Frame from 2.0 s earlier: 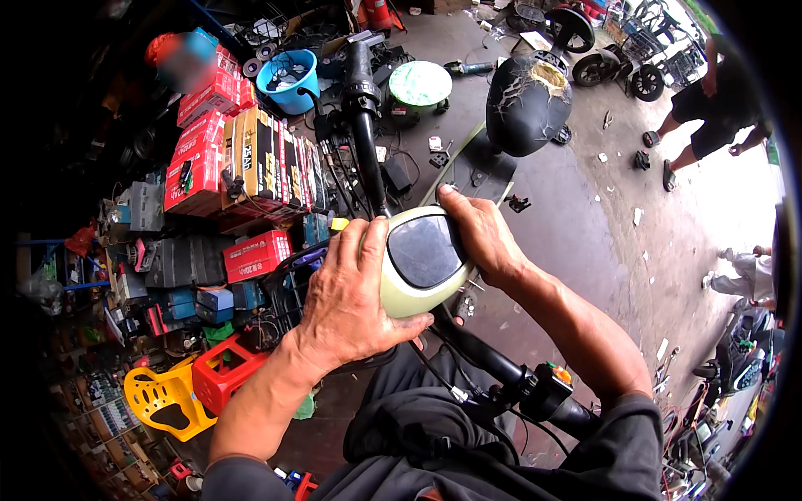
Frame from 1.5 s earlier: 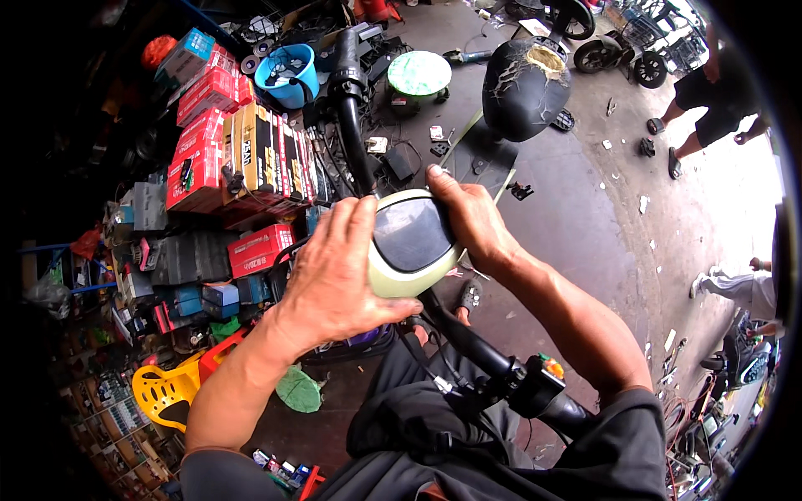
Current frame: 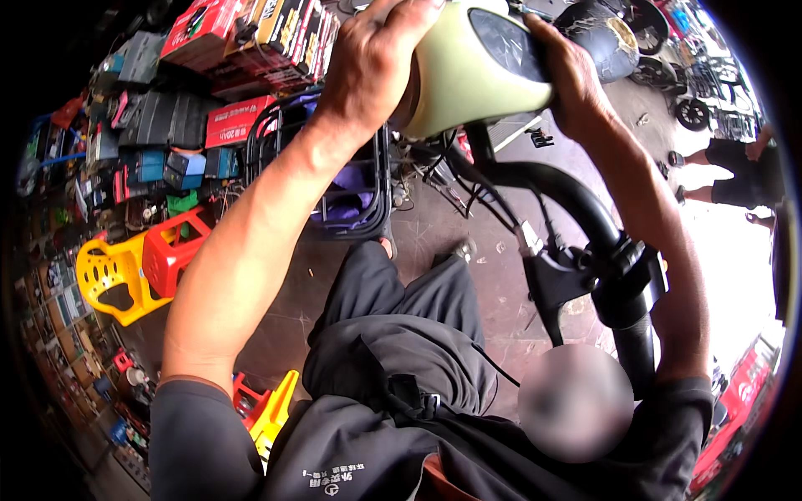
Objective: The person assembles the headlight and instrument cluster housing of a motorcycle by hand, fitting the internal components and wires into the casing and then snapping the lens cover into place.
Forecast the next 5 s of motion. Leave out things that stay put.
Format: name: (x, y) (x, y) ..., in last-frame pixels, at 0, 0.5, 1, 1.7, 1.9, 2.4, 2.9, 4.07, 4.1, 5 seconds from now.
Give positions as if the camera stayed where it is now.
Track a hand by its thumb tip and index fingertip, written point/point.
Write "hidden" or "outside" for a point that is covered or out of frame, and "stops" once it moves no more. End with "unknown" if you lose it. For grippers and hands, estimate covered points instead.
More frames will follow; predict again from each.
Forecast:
pale green headlight housing cover: (474, 69) (442, 64) (444, 58) (461, 68) (466, 75) (475, 82) (487, 83) (468, 76) (468, 69) (447, 49)
left hand: outside/(436, 9) outside outside (391, 76)/(422, 83) (391, 83)/(421, 84) (400, 98)/(427, 92) (421, 114)/(434, 97) (424, 128)/(490, 27) (418, 126)/(477, 17) (420, 109)/outside
right hand: (527, 27)/(523, 47) (485, 114)/outside (462, 114)/(464, 6) (492, 130)/(483, 2) (505, 136)/(491, 5) (497, 150)/(499, 12) (511, 147)/(506, 26) (484, 138)/(523, 43) (478, 135)/(519, 42) (483, 109)/(502, 65)

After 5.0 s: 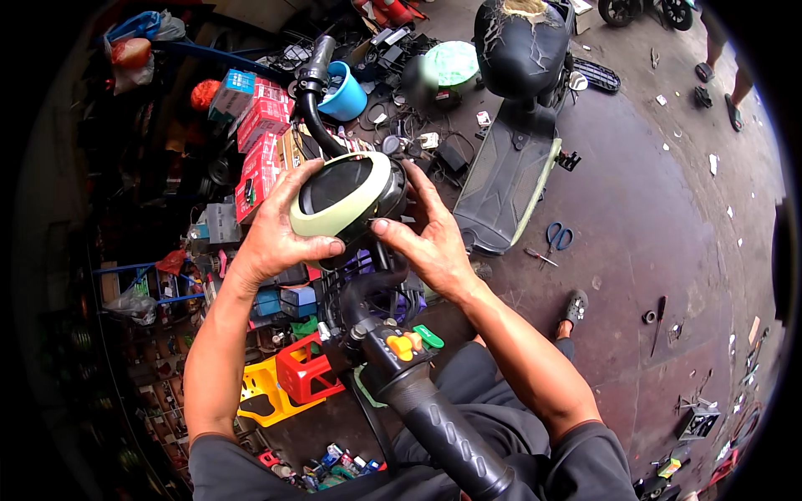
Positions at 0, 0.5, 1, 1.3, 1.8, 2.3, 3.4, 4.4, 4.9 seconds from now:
pale green headlight housing cover: (341, 197) (338, 196) (332, 199) (343, 204) (357, 201) (355, 208) (360, 203) (341, 193) (346, 195)
left hand: (343, 249)/(321, 164) (342, 249)/(316, 168) (340, 252)/(308, 172) (347, 261)/(312, 175) (355, 256)/(326, 164) (358, 270)/(326, 172) (366, 260)/(331, 167) (345, 249)/(322, 161) (351, 251)/(326, 163)
right hand: (378, 226)/(405, 163) (396, 211)/(406, 161) (398, 205)/(403, 161) (412, 198)/(419, 165) (416, 203)/(415, 182) (397, 206)/(406, 197) (356, 153)/(370, 161) (370, 226)/(362, 222) (374, 206)/(375, 218)

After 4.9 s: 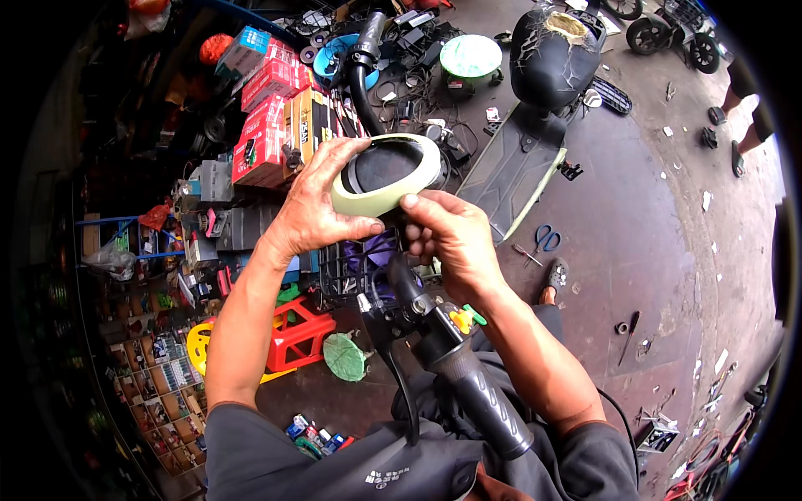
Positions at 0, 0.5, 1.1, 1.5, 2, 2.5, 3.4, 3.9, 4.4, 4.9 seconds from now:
pale green headlight housing cover: (383, 177) (386, 180) (386, 181) (388, 186) (394, 191) (402, 189) (399, 186) (399, 185) (378, 193) (380, 190)
left hand: (378, 230)/(364, 141) (380, 234)/(364, 142) (380, 235)/(364, 141) (384, 242)/(373, 152) (385, 248)/(371, 149) (387, 243)/(377, 146) (379, 238)/(379, 138) (388, 229)/(380, 137) (379, 136)/(382, 157) (382, 135)/(386, 152)
right hand: (414, 193)/(409, 203) (426, 213)/(418, 224) (426, 210)/(418, 223) (432, 202)/(424, 220) (433, 181)/(431, 182) (435, 181)/(432, 182) (429, 140)/(415, 169) (420, 133)/(409, 154) (413, 136)/(401, 161) (413, 132)/(402, 156)

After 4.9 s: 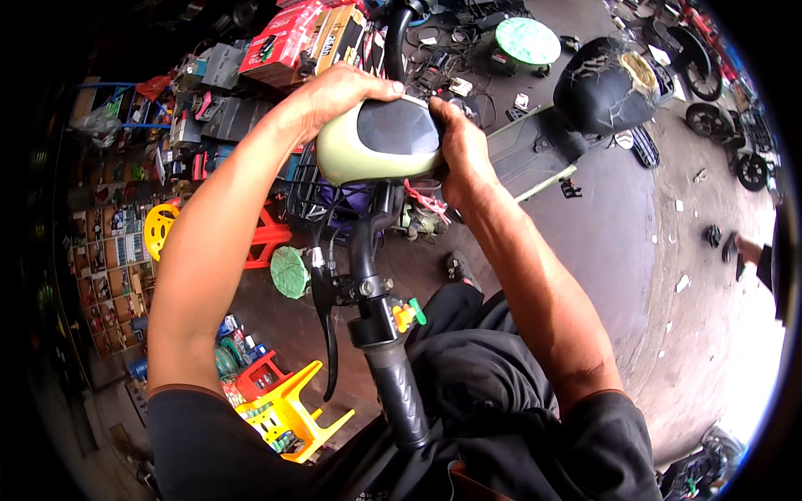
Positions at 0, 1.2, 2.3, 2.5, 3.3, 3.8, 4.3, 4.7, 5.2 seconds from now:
pale green headlight housing cover: (376, 143) (370, 171) (384, 146) (384, 143) (385, 168) (388, 167) (375, 151) (382, 122) (384, 119)
left hand: (401, 90)/(397, 107) (383, 120)/(381, 127) (378, 121)/(376, 130) (373, 119)/(376, 126) (379, 113)/(366, 136) (359, 84)/(355, 96) (432, 138)/(418, 166) (430, 120)/(436, 152) (417, 127)/(419, 137)
right hand: (433, 100)/(412, 116) (406, 124)/(396, 145) (404, 139)/(402, 154) (403, 139)/(404, 155) (455, 124)/(451, 142) (360, 80)/(391, 117) (359, 87)/(384, 114) (357, 69)/(382, 96) (364, 61)/(390, 87)

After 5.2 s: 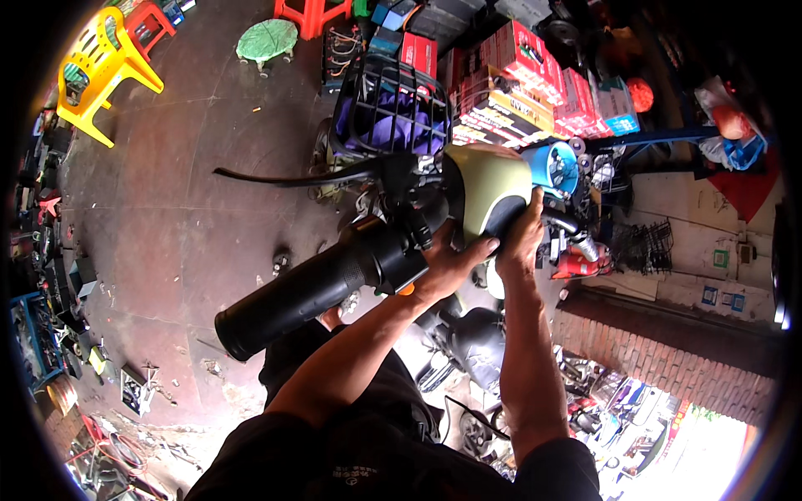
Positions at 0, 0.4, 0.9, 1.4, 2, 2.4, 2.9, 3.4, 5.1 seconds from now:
pale green headlight housing cover: (489, 194) (496, 192) (494, 201) (493, 208) (483, 220) (479, 231) (469, 226) (468, 213) (472, 198)
left hand: (496, 239)/(478, 231) (501, 245)/(477, 234) (450, 257)/(439, 235) (400, 98)/(401, 99) (493, 152)/(484, 187) (500, 179)/(489, 204) (487, 182)/(482, 201) (452, 175)/(451, 191) (442, 167)/(452, 191)
right hand: (541, 186)/(505, 191) (543, 149)/(502, 158) (526, 149)/(492, 160) (531, 159)/(498, 174) (528, 176)/(503, 189) (529, 213)/(525, 209) (530, 205)/(508, 218) (532, 236)/(503, 232) (502, 213)/(505, 234)

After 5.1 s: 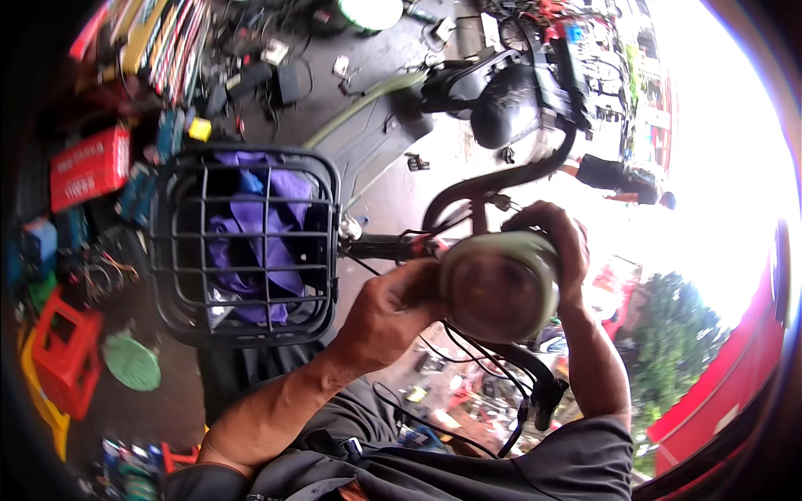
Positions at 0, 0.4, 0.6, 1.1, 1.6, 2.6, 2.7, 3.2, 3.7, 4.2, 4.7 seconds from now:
pale green headlight housing cover: (500, 286) (490, 276) (473, 267) (486, 254) (478, 230) (505, 244) (514, 262) (500, 255) (499, 260) (482, 252) (497, 264)
left hand: (452, 310)/(453, 267) (453, 219)/(456, 230) (455, 222)/(437, 224) (488, 295)/(529, 219) (457, 270)/(507, 179) (476, 273)/(537, 200) (478, 297)/(547, 220) (471, 299)/(541, 216) (464, 308)/(536, 220) (520, 187)/(485, 199) (526, 200)/(503, 218)
right hand: (518, 239)/(525, 219) (542, 186)/(507, 205) (528, 225)/(510, 210) (527, 218)/(489, 211) (525, 230)/(458, 217) (507, 285)/(487, 245) (519, 293)/(495, 254) (527, 260)/(484, 229) (523, 270)/(488, 223) (526, 268)/(499, 226) (533, 279)/(503, 230)

